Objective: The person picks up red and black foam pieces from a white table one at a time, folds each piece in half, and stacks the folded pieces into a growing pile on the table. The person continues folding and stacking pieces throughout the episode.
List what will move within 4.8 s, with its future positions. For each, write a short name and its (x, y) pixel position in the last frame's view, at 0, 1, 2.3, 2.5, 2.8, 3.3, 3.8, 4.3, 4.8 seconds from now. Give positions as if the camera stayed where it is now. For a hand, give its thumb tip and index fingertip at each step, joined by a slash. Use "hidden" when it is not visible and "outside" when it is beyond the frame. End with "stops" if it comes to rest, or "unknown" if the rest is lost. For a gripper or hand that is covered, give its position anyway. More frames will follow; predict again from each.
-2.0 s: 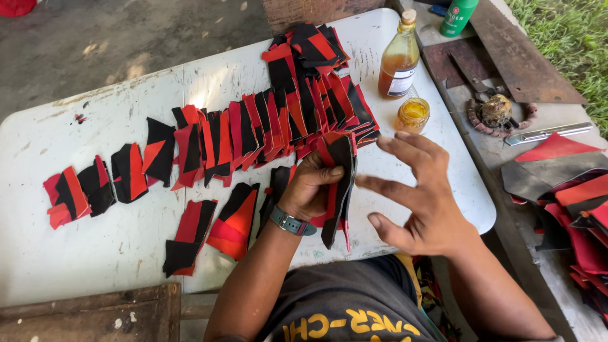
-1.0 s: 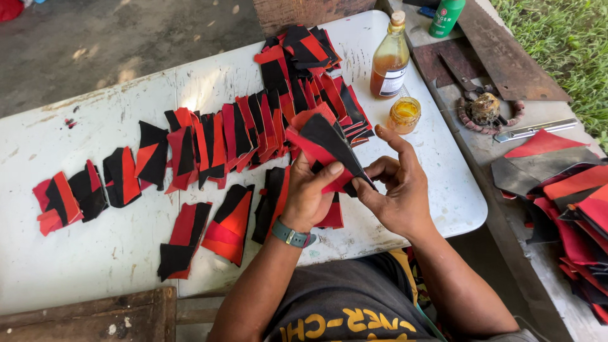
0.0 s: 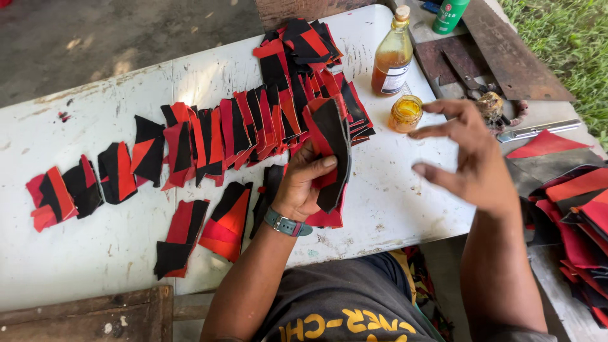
black foam piece with crimson stripe: (330, 154) (336, 167) (330, 156) (331, 151) (340, 152) (334, 157) (331, 164) stops
left hand: (332, 161)/(332, 141) (341, 174)/(341, 157) (338, 179)/(335, 147) (338, 178)/(335, 144) (349, 177)/(345, 145) (344, 180)/(342, 154) (340, 184)/(337, 155) (341, 187)/(336, 157) (341, 188)/(338, 161)
right hand: (413, 172)/(412, 139) (364, 221)/(366, 179) (399, 149)/(402, 125) (411, 152)/(414, 127) (402, 229)/(387, 188) (377, 250)/(366, 208) (383, 246)/(371, 212) (374, 239)/(371, 201) (367, 232)/(365, 201)

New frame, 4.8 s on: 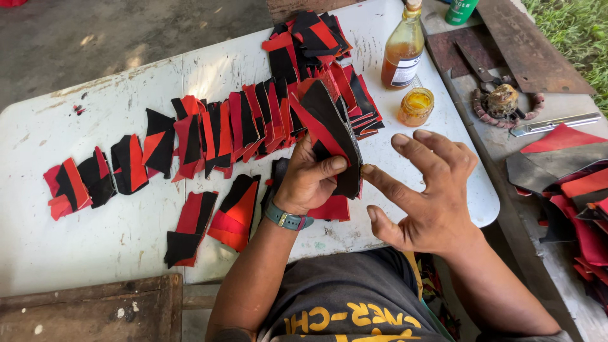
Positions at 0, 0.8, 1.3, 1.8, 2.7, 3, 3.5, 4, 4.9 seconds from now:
black foam piece with crimson stripe: (329, 137) (329, 143) (328, 143) (326, 143) (340, 159) (342, 163) (334, 168) (156, 210) hidden
left hand: (342, 161)/(339, 131) (340, 169)/(337, 140) (339, 168)/(334, 140) (344, 173)/(338, 146) (343, 187)/(347, 156) (340, 195)/(345, 162) (331, 197)/(338, 164) (148, 230)/(150, 206) (268, 66)/(256, 59)
right hand: (369, 208)/(367, 173) (395, 231)/(372, 187) (382, 244)/(371, 203) (385, 227)/(372, 196) (373, 223)/(367, 185) (373, 245)/(359, 204) (393, 184)/(397, 143) (402, 181)/(410, 166) (397, 163)/(409, 130)

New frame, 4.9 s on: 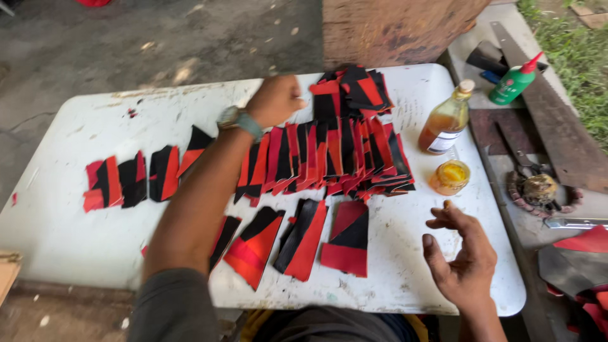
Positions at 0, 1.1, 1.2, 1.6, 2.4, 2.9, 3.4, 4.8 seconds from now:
orange-red and black striped foam piece: (363, 90) (363, 90) (372, 81) (364, 78) (360, 68) (386, 171) (390, 188) (411, 232)
left hand: (306, 103)/(296, 94) (356, 87)/(347, 78) (373, 96)/(370, 78) (373, 84)/(368, 79) (358, 64)/(357, 61) (373, 131)/(368, 130) (386, 192)/(387, 160) (421, 241)/(431, 209)
right hand: (428, 234)/(449, 203) (450, 215)/(471, 187) (450, 213)/(470, 187) (452, 214)/(474, 186) (447, 217)/(466, 190) (415, 200)/(464, 146) (406, 213)/(466, 176) (453, 209)/(459, 183)

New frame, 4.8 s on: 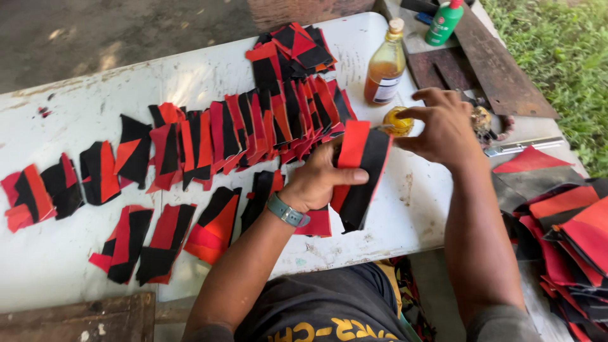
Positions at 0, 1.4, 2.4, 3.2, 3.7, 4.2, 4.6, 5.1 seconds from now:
orange-red and black striped foam piece: (361, 175) (337, 179) (318, 174) (338, 179) (330, 175) (331, 178) (328, 177) (321, 171)
left hand: (366, 179)/(373, 145) (338, 182)/(346, 153) (323, 170)/(326, 148) (340, 177)/(347, 160) (335, 174)/(340, 155) (335, 177)/(342, 154) (334, 175)/(339, 155) (327, 166)/(331, 149)
right hand: (398, 145)/(401, 118) (383, 231)/(371, 185) (392, 148)/(397, 120) (378, 223)/(369, 178) (362, 219)/(361, 183) (367, 237)/(360, 188) (382, 242)/(356, 189) (359, 231)/(370, 185)

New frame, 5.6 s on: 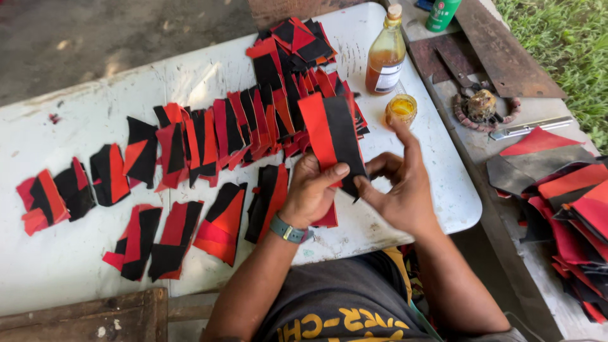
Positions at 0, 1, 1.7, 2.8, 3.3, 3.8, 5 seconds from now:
orange-red and black striped foam piece: (333, 144) (322, 137) (321, 136) (323, 140) (329, 144) (250, 138) (101, 247)
left hand: (345, 166)/(347, 152) (331, 158)/(334, 141) (326, 154)/(329, 143) (329, 164)/(332, 144) (328, 172)/(333, 142) (244, 164)/(245, 131) (77, 228)/(41, 201)
right hand: (362, 182)/(395, 120) (386, 202)/(362, 161) (355, 220)/(351, 175) (364, 246)/(349, 201) (355, 244)/(337, 198) (427, 186)/(423, 130) (272, 232)/(254, 177)

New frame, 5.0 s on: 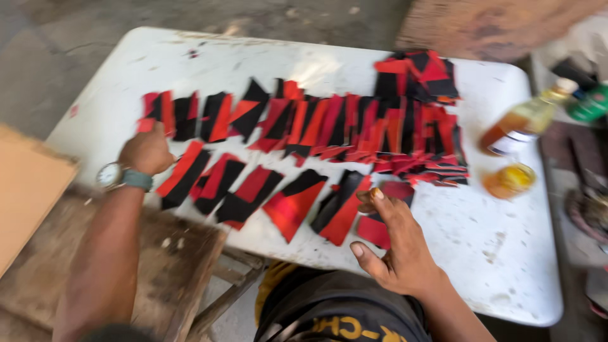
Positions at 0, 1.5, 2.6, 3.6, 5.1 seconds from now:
red foam piece with black diagonal band: (430, 71) (447, 66) (468, 176) (476, 277) (435, 216)
left hand: (180, 154)/(166, 121) (452, 81)/(451, 67) (466, 176)/(458, 136) (465, 270)/(463, 267) (435, 210)/(442, 211)
right hand: (357, 241)/(378, 188) (469, 205)/(522, 169) (465, 235)/(556, 196) (499, 206)/(514, 185) (478, 247)/(497, 211)

